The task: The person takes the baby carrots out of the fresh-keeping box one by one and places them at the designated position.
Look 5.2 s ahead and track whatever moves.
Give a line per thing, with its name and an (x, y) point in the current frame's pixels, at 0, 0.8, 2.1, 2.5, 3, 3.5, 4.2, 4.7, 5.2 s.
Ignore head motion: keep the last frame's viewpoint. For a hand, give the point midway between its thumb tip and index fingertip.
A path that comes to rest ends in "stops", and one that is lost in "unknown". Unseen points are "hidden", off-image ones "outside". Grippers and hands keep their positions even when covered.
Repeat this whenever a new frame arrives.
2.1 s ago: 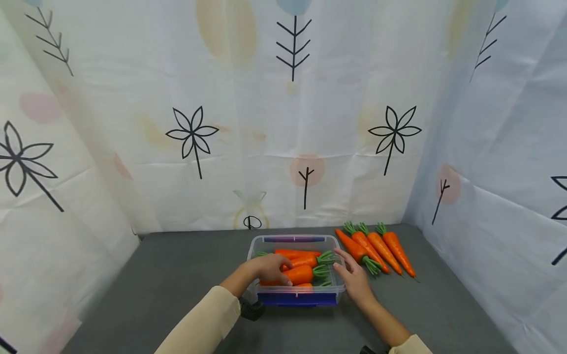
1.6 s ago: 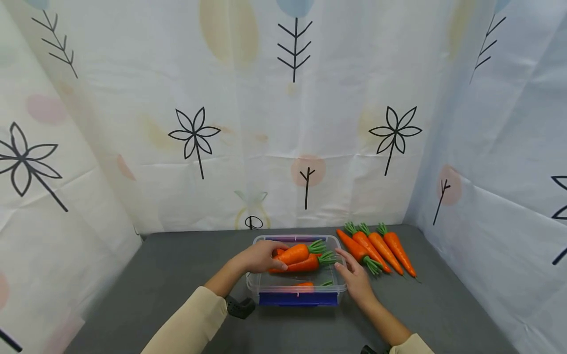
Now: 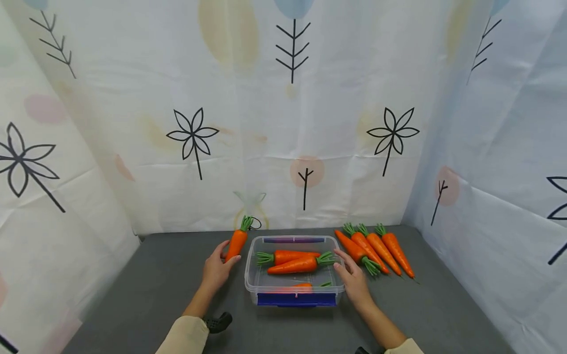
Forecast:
orange carrot with green top: (237, 245) (230, 250) (225, 256) stops
orange carrot with green top: (298, 265) (298, 265) (298, 265) (298, 265) (298, 265) (298, 265) (302, 274) (301, 270) (288, 247)
left hand: (231, 249) (226, 255) (253, 228) (272, 234) (289, 253) (293, 266) (299, 278) (298, 273) (285, 250)

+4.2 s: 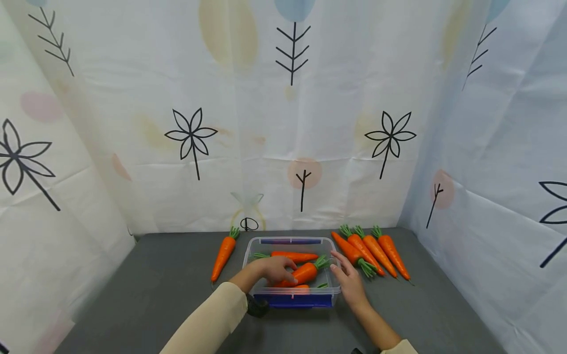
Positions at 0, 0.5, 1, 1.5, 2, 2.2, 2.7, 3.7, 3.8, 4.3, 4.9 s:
orange carrot with green top: (299, 275) (298, 271) (285, 248) (267, 233) (246, 234) (235, 237) (216, 244) (209, 254) stops
left hand: (296, 279) (295, 274) (282, 251) (262, 236) (242, 238) (230, 239) (211, 247) (203, 258) (203, 257) (208, 242) (240, 228)

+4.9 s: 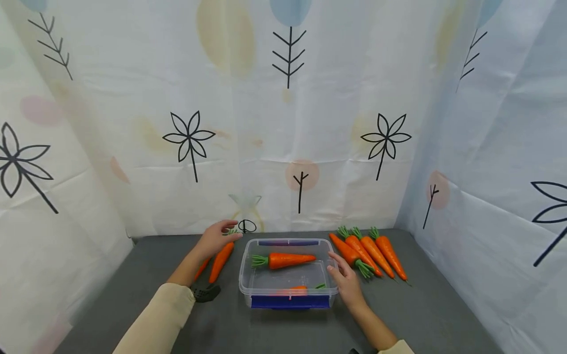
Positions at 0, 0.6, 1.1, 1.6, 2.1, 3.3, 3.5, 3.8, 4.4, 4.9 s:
orange carrot with green top: (286, 261) (286, 261) (286, 261) (287, 261) (286, 265) (273, 237) (264, 232) (244, 232) (210, 237) (193, 248)
left hand: (238, 230) (272, 239) (283, 256) (281, 264) (278, 268) (264, 243) (254, 239) (237, 238) (203, 246) (186, 257)

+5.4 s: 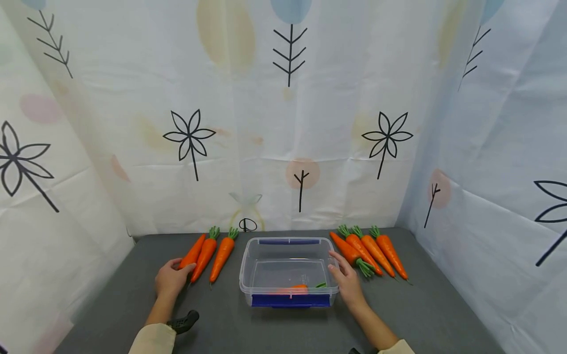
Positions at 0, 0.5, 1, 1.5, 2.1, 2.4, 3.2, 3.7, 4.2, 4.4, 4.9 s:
orange carrot with green top: (294, 289) (294, 289) (294, 289) (294, 289) (294, 289) (294, 289) (294, 289) (297, 289) (294, 280) (288, 271) (268, 242)
left hand: (184, 264) (185, 265) (192, 252) (222, 235) (258, 246) (276, 253) (296, 287) (301, 289) (301, 282) (295, 271) (272, 243)

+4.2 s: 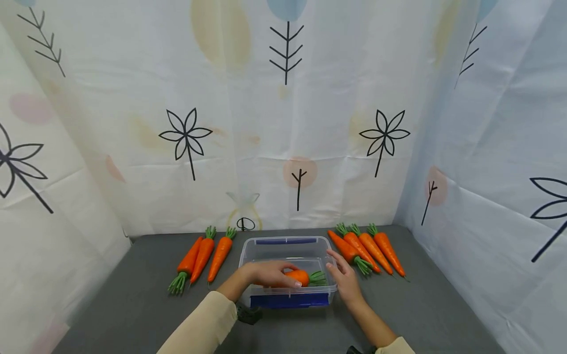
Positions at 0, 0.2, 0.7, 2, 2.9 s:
orange carrot with green top: (292, 279) (287, 270) (266, 241) (205, 239) (181, 248)
left hand: (300, 281) (294, 270) (270, 243) (203, 239) (175, 252)

